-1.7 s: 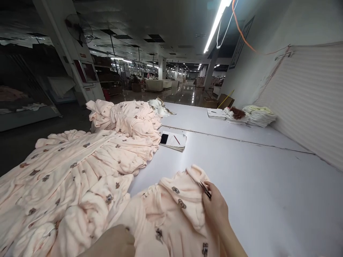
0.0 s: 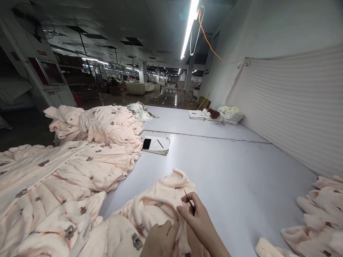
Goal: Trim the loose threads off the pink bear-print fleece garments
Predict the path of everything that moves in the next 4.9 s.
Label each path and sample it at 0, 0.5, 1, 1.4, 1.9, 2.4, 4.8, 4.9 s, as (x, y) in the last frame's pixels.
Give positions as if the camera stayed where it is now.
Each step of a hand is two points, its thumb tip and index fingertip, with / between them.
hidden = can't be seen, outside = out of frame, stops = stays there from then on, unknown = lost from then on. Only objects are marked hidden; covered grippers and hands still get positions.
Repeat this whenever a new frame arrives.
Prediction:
pink bear-print fleece garment: (155, 214) (152, 221) (151, 221) (151, 221) (148, 225) (147, 228) (166, 215) (168, 217)
black thread snips: (191, 204) (182, 216) (182, 210) (185, 219) (182, 242) (166, 219) (201, 200) (207, 202)
left hand: (169, 240)/(179, 221) (170, 247)/(180, 226) (176, 245)/(184, 231) (171, 222)/(167, 217) (163, 223)/(168, 220) (164, 226)/(170, 223) unknown
right hand: (180, 206)/(183, 204) (187, 218)/(185, 221) (185, 215)/(181, 211) (173, 220)/(174, 220) (169, 237)/(165, 226) (174, 222)/(165, 214) (196, 203)/(199, 203) (198, 206)/(197, 203)

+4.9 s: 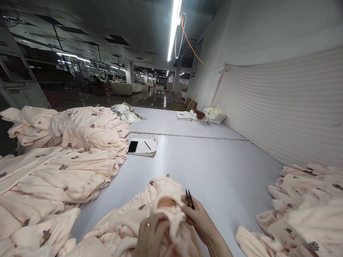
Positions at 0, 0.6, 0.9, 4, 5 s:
pink bear-print fleece garment: (151, 221) (148, 231) (146, 241) (145, 232) (142, 241)
black thread snips: (190, 201) (186, 222) (183, 241) (165, 224) (157, 238)
left hand: (170, 234)/(169, 221) (166, 240)/(168, 217) (167, 247)/(167, 232) (155, 225)/(153, 224) (142, 234)/(142, 233)
right hand: (181, 205)/(181, 203) (179, 222)/(176, 213) (173, 246)/(172, 230) (165, 223)/(164, 215) (153, 238)/(148, 237)

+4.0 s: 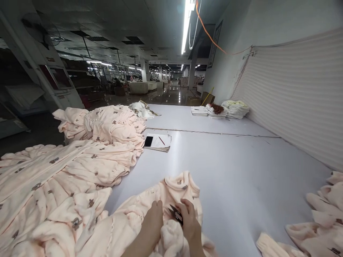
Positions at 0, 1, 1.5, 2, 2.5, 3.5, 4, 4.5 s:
pink bear-print fleece garment: (158, 218) (155, 224) (151, 219) (159, 212) (166, 214) (167, 255) (164, 250) (164, 243)
black thread snips: (176, 214) (169, 225) (183, 194) (198, 200) (214, 206) (201, 229) (201, 208) hidden
left hand: (167, 213)/(165, 212) (155, 219)/(155, 218) (158, 241)/(165, 241) (193, 231)/(194, 213) (195, 243)/(190, 240) unknown
right hand: (177, 213)/(175, 206) (165, 224)/(160, 223) (178, 195)/(181, 184) unknown

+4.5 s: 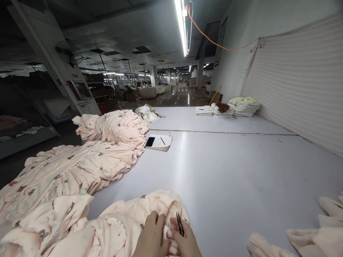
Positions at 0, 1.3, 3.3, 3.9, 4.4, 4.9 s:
pink bear-print fleece garment: (145, 227) (131, 240) (139, 232) (135, 236) (141, 230) (144, 221)
black thread snips: hidden (158, 233) (176, 219) (163, 235) (187, 204) (176, 218)
left hand: (163, 235)/(168, 221) (146, 233)/(143, 226) (139, 226)/(145, 222) (144, 226)/(143, 214) (140, 232)/(142, 216) (169, 209)/(171, 203)

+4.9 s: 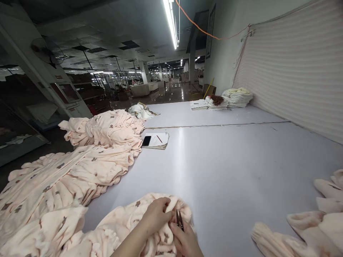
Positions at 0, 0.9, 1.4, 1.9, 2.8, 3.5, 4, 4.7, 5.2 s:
pink bear-print fleece garment: (145, 228) (141, 235) (138, 235) (143, 233) (145, 243) (148, 232) (152, 214) (150, 239) (147, 249)
black thread snips: (180, 221) (175, 207) (162, 222) (182, 211) (171, 241) (192, 213) (206, 189) (193, 232) (194, 229)
left hand: (171, 211)/(173, 205) (155, 222)/(157, 209) (150, 229)/(154, 218) unknown
right hand: (172, 220)/(169, 216) (175, 213)/(172, 206) (163, 224)/(155, 217) (174, 211)/(173, 210) (165, 241)/(162, 234) (186, 210)/(191, 214) (195, 189)/(197, 182) (185, 234)/(187, 224) (189, 231)/(187, 229)

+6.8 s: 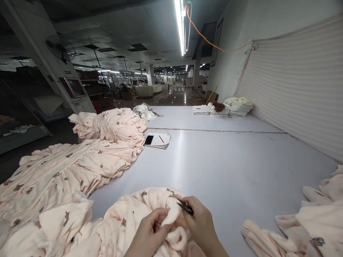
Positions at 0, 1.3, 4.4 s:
pink bear-print fleece garment: (150, 225) (152, 223) (148, 215)
left hand: (171, 224)/(171, 217) (164, 210)/(163, 204) (152, 207)/(150, 211)

